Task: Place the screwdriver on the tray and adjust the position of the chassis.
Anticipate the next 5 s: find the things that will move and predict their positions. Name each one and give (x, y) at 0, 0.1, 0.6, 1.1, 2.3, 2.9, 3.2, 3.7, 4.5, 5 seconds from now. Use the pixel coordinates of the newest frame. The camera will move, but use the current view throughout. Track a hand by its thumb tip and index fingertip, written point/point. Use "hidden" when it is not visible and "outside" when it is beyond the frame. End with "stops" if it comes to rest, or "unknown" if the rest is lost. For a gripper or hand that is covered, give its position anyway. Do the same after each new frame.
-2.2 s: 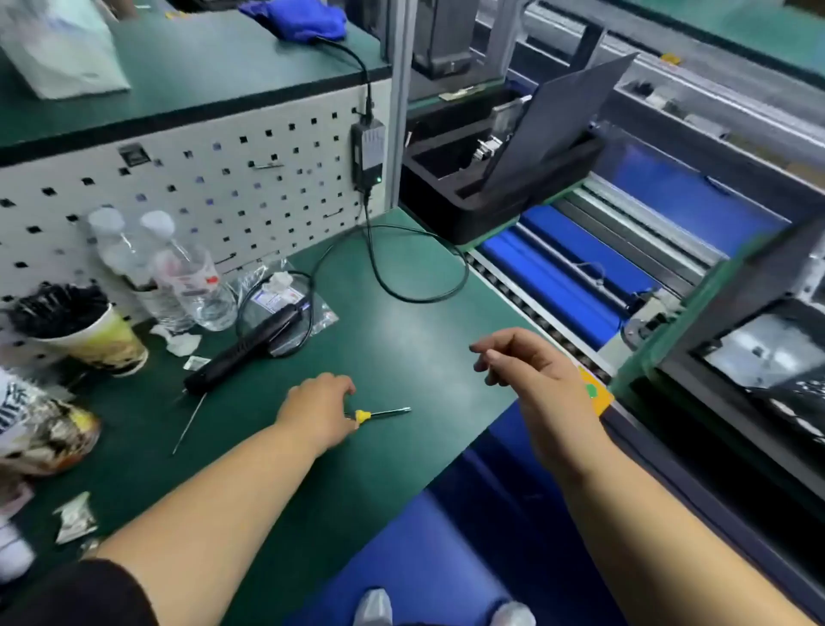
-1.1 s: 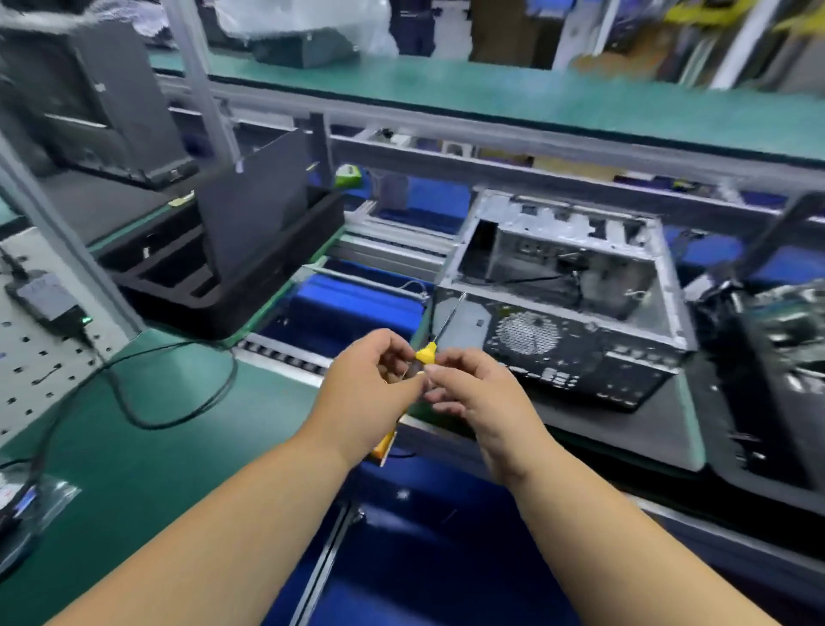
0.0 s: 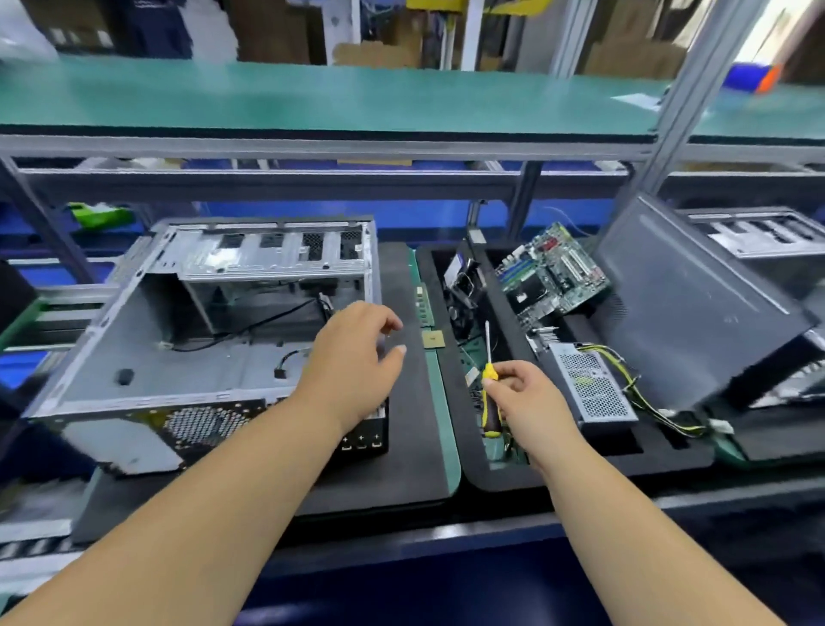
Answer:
yellow-handled screwdriver: (490, 374) (504, 375) (539, 382) (537, 390) hidden (529, 387) stops
open metal computer chassis: (226, 342) (226, 342) (226, 342) (226, 342) (226, 342) (266, 307) (264, 301) (273, 299) (321, 296) (288, 289)
left hand: (401, 346)/(402, 331) (415, 345)/(415, 325) (424, 353)/(413, 336) (423, 350)/(417, 339) (228, 348)/(208, 334) (233, 307)/(230, 307) (232, 292)/(230, 296) (253, 304)/(257, 293) (339, 347)/(318, 335) (231, 354)/(231, 320)
right hand: (486, 377)/(487, 371) (501, 378)/(506, 376) (553, 397)/(548, 388) (546, 400)/(547, 391) (325, 302)/(331, 309) (331, 296)/(338, 313) (329, 298)/(330, 315) (344, 274)/(346, 286) (390, 279)/(410, 287) (342, 298)/(371, 318)

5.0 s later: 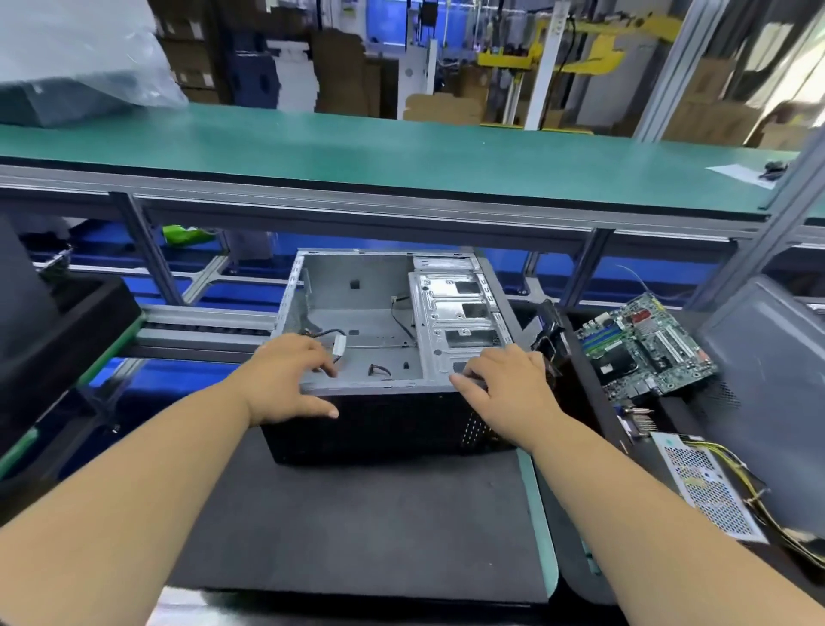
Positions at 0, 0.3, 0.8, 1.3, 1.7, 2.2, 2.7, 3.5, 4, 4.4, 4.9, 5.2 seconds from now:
open metal computer chassis: (393, 351) (368, 357) (363, 356) (371, 359) (370, 360) (393, 378) (400, 382) (383, 369) (377, 367) stops
left hand: (339, 415)/(338, 376) (284, 378)/(266, 336) (381, 372)/(370, 343) (374, 372)/(371, 351) (328, 372)/(346, 355) (293, 374)/(285, 332) (286, 373)/(263, 380) (278, 325)/(271, 319) (286, 304)/(274, 284) (334, 304)/(344, 298) (355, 301)/(362, 296) (352, 307)/(358, 303)
right hand: (455, 371)/(477, 392) (396, 386)/(413, 395) (443, 357)/(445, 328) (426, 367)/(438, 337) (379, 369)/(418, 370) (434, 346)/(434, 336) (482, 330)/(505, 325) (474, 326)/(504, 350) (474, 316)/(486, 307) (442, 320)/(440, 325) (445, 351)/(449, 354) unknown

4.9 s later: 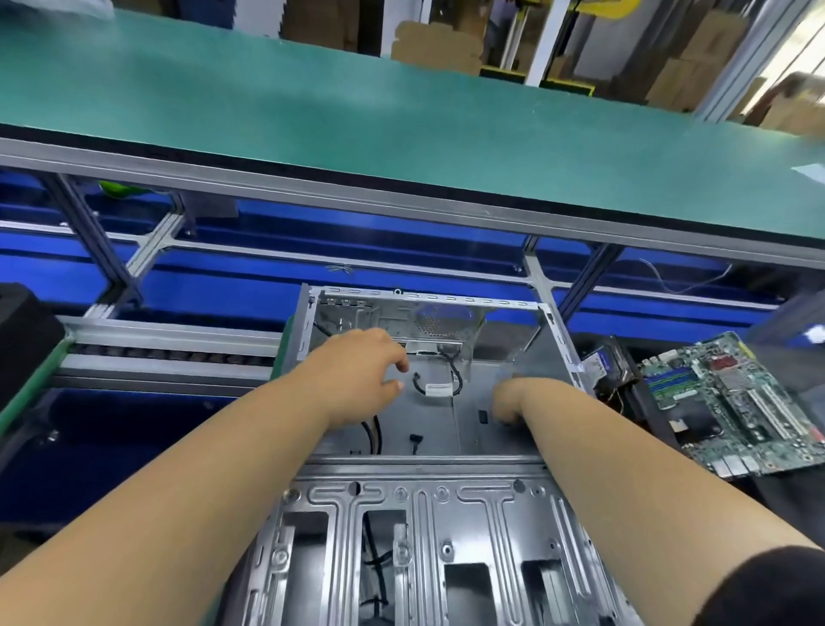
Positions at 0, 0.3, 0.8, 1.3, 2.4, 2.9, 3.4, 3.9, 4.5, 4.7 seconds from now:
open metal computer chassis: (432, 467) (432, 467) (432, 467) (432, 467) (432, 467) (432, 467) (432, 467) (432, 467) (448, 480) (441, 483)
left hand: (403, 380)/(408, 365) (395, 383)/(400, 372) (394, 382)/(399, 374) (393, 368)/(402, 362) (540, 573)/(525, 560) (671, 598)/(666, 612) (599, 558)/(640, 564) (442, 524)/(456, 508) (326, 420)/(278, 401) (303, 432)/(285, 431)

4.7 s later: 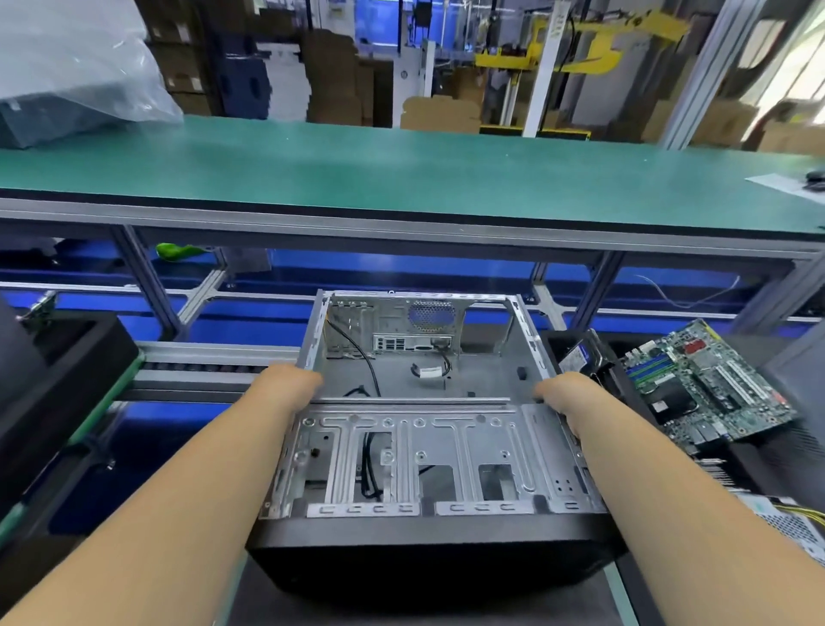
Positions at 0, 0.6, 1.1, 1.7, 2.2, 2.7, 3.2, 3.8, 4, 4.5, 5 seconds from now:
open metal computer chassis: (429, 436) (439, 321) (443, 321) (448, 338) (444, 323) (454, 318) (450, 319) (406, 308) (390, 299) (383, 276) (390, 268)
left hand: (317, 386)/(305, 391) (319, 327)/(311, 289) (311, 340)/(311, 313) (299, 394)/(308, 381) (310, 389)/(311, 387) (312, 393)/(315, 373) (314, 393)/(316, 375) (394, 392)/(336, 411) (384, 368)/(320, 420) (386, 342)/(347, 370) (391, 327)/(350, 357)
right hand: (539, 395)/(546, 402) (560, 346)/(551, 323) (568, 360)/(569, 329) (571, 394)/(569, 398) (556, 403)/(558, 407) (557, 396)/(559, 401) (549, 393)/(557, 388) (538, 406)/(561, 386) (536, 392)/(547, 370) (526, 358)/(536, 343) (520, 342)/(531, 332)

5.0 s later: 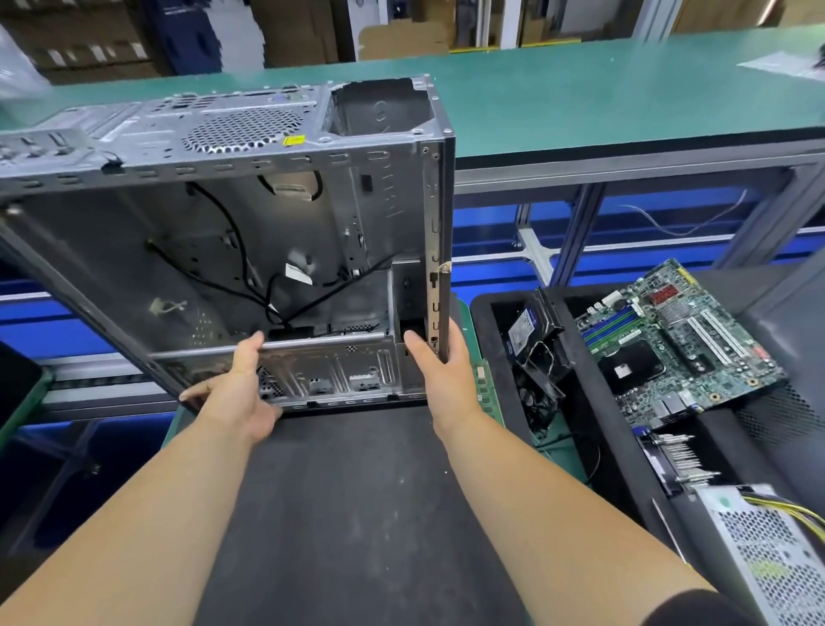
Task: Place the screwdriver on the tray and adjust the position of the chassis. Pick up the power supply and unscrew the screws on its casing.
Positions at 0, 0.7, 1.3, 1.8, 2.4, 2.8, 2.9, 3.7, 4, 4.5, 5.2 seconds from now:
open metal computer chassis: (264, 248) (288, 261) stops
gray power supply with cables: (761, 561) (761, 561) (761, 561) (761, 561) (761, 561) (757, 560) (755, 558) (824, 572) (824, 562) (471, 565) (332, 513)
left hand: (258, 327)/(230, 364) (288, 468)/(279, 439) (313, 507)/(321, 506) (424, 545)/(441, 544) (634, 606)/(671, 611) (653, 618)/(691, 622) (650, 619)/(687, 622) (606, 612)/(642, 612) (589, 610)/(611, 597) (410, 576)/(389, 519) (327, 556)/(329, 485)
right hand: (405, 332)/(440, 309) (393, 473)/(416, 425) (448, 537)/(427, 526) (628, 555)/(613, 548) (760, 582)/outside (732, 591)/outside (732, 591)/outside (782, 554)/outside (798, 571)/outside (448, 608)/(492, 406) (312, 589)/(320, 441)

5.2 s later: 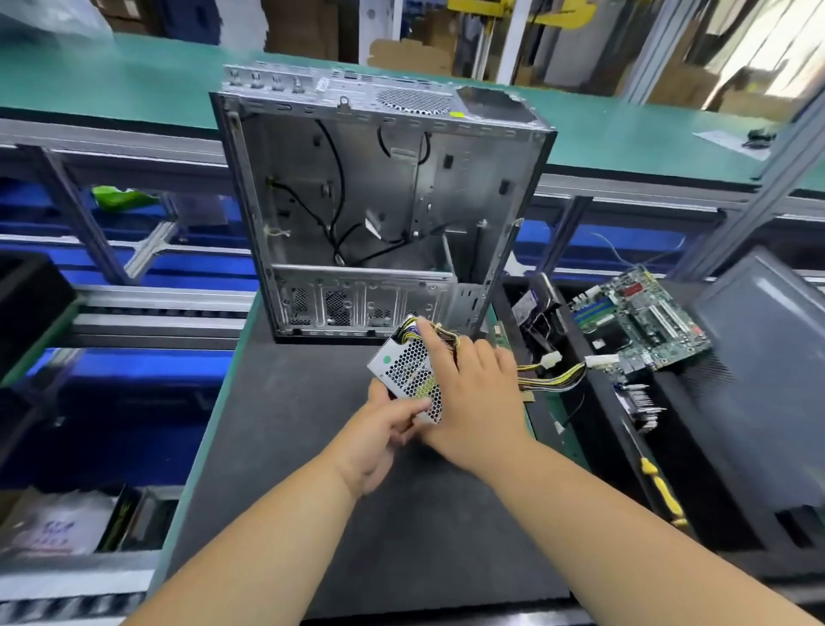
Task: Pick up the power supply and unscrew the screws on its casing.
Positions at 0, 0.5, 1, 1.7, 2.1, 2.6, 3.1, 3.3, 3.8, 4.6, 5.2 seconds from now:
gray power supply with cables: (423, 385) (410, 398) (398, 413) (395, 414) (402, 416) (421, 425) (426, 428) (440, 430) (452, 430) (451, 435) (485, 449)
left hand: (424, 408)/(419, 368) (379, 354)/(406, 362) (347, 372)/(361, 393) (323, 360)/(320, 366) (304, 359)/(305, 363) (348, 405)/(352, 414) (380, 422)/(344, 422) (387, 431)/(344, 405) (410, 471)/(396, 407) (397, 458)/(395, 424) (502, 469)/(523, 445)
right hand: (416, 426)/(432, 324) (399, 391)/(386, 323) (402, 361)/(374, 356) (369, 336)/(353, 342) (384, 380)/(395, 342) (418, 383)/(464, 378) (482, 391)/(475, 394) (496, 404)/(494, 413) (506, 449)/(513, 445) (533, 435)/(533, 449) (651, 487)/(664, 473)

